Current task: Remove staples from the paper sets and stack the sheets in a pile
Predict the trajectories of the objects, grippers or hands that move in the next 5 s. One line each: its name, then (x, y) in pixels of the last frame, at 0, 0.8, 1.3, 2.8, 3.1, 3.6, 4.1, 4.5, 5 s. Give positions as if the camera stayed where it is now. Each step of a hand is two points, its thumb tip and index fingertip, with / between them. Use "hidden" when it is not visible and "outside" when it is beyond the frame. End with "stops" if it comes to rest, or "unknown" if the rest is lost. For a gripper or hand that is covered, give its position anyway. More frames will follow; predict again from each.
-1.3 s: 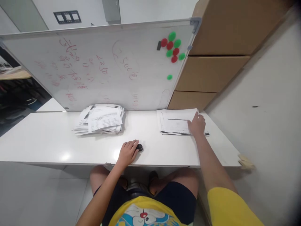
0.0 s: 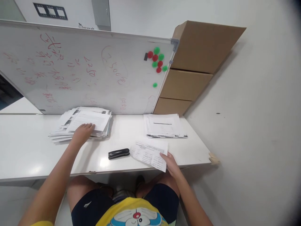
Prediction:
black stapler: (119, 153) (119, 153) (119, 153) (119, 153) (123, 152) stops
paper set with printed table and dense text: (150, 154) (150, 153) (149, 152) (160, 155) (154, 159) (154, 156) (146, 157) (146, 153) (165, 135)
right hand: (159, 152)/(158, 149) (160, 153)/(159, 150) (160, 151)/(159, 148) (169, 159)/(166, 158) (164, 162)/(161, 160) (163, 161)/(160, 158) (156, 160)/(153, 158) (156, 159)/(153, 157) (173, 142)/(173, 139)

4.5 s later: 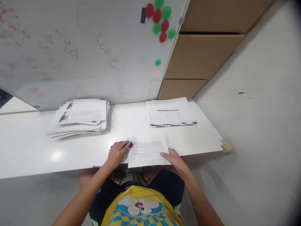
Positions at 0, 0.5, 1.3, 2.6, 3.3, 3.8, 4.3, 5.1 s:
paper set with printed table and dense text: (148, 151) (169, 128) (170, 115) stops
paper set with dark edge markings: hidden hidden (87, 114) (143, 127) (155, 129) (164, 136) (165, 142) (153, 156)
paper set with faint print and red marks: hidden hidden hidden hidden (115, 110) (92, 117) stops
left hand: (124, 149)/(131, 144) (124, 149)/(129, 142) (97, 122)/(99, 119) (126, 122)/(127, 119) (97, 110)/(96, 117) (142, 139)/(130, 116) (145, 147)/(144, 144) (125, 152)/(127, 145)
right hand: (160, 153)/(156, 150) (179, 133)/(179, 129) (194, 139)/(201, 134) (160, 122)/(156, 120) (174, 132)/(173, 129) (179, 136)/(179, 133) (179, 143)/(180, 138) (168, 156)/(168, 154)

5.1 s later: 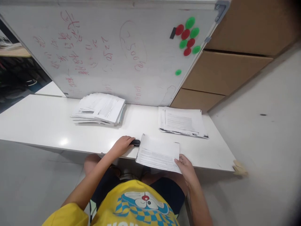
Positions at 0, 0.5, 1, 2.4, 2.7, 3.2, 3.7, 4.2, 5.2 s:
paper set with dark edge markings: (159, 154) (157, 155) (154, 153) (182, 119) stops
paper set with faint print and red marks: (109, 109) (109, 109) (109, 109) (109, 109) (114, 114) (156, 137) (168, 157) (167, 149) (173, 147)
left hand: (132, 145)/(135, 139) (133, 144)/(135, 138) (133, 143)/(137, 136) (119, 127)/(121, 118) (117, 125)/(121, 123) (124, 133)/(131, 128) (107, 119)/(111, 116) (166, 166)/(171, 156) (155, 143)/(157, 144)
right hand: (173, 158)/(173, 157) (172, 159)/(173, 158) (170, 155)/(170, 154) (191, 138)/(200, 137) (182, 147)/(182, 143) (157, 141)/(159, 135) (171, 160)/(172, 153) (176, 160)/(167, 152) (178, 155)/(177, 154)

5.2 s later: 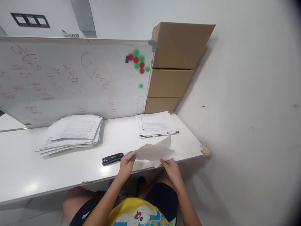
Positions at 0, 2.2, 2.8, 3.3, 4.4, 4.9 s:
paper set with faint print and red marks: (153, 153) (156, 160) (151, 150) (150, 155) (139, 162) (138, 161)
left hand: (136, 155)/(139, 154) (138, 178)/(148, 163) (135, 150)/(137, 149) (136, 159)/(137, 156) (118, 160)/(121, 153) (117, 160)/(120, 154)
right hand: (160, 159)/(160, 158) (165, 152)/(163, 146) (165, 152)/(165, 141) (164, 152)/(162, 151) (153, 161)/(151, 159) (150, 160)/(148, 159)

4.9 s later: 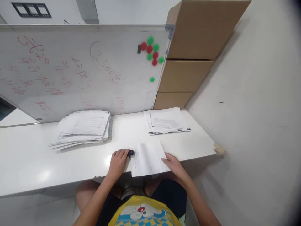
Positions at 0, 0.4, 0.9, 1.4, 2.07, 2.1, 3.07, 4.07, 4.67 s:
paper set with faint print and red marks: (149, 158) (167, 123) (167, 120) stops
paper set with handwritten notes: (90, 124) (90, 124) (98, 125) (146, 151) (155, 151) (155, 150) (156, 155) (155, 157) (164, 161)
left hand: (127, 156)/(130, 150) (126, 156)/(128, 147) (100, 136)/(98, 128) (142, 157)/(147, 153) (105, 127)/(104, 120) (104, 128)/(105, 122) (139, 155)/(137, 153) (134, 163)/(128, 153) (135, 168)/(136, 166)
right hand: (162, 157)/(159, 156) (180, 126)/(179, 123) (167, 152)/(166, 143) (154, 153)/(154, 144) (168, 155)/(165, 153) (168, 156)/(165, 153) unknown

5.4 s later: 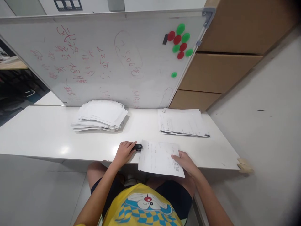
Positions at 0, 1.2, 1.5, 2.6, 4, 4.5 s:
paper set with handwritten notes: (160, 158) (159, 157) (167, 156) (182, 119) stops
white printed paper set: (109, 114) (109, 114) (109, 114) (136, 130) (162, 144) (165, 144)
sheet with printed grid: hidden hidden hidden hidden (111, 121) (118, 122)
left hand: (135, 149)/(137, 142) (134, 149)/(140, 144) (134, 148)/(139, 142) (127, 137)/(134, 132) (136, 134)/(139, 125) (175, 169)/(184, 162)
right hand: (172, 156)/(170, 156) (170, 155)/(168, 154) (179, 150)/(176, 151) (151, 139)/(146, 138) (172, 147)/(170, 144) (185, 153)/(179, 147)

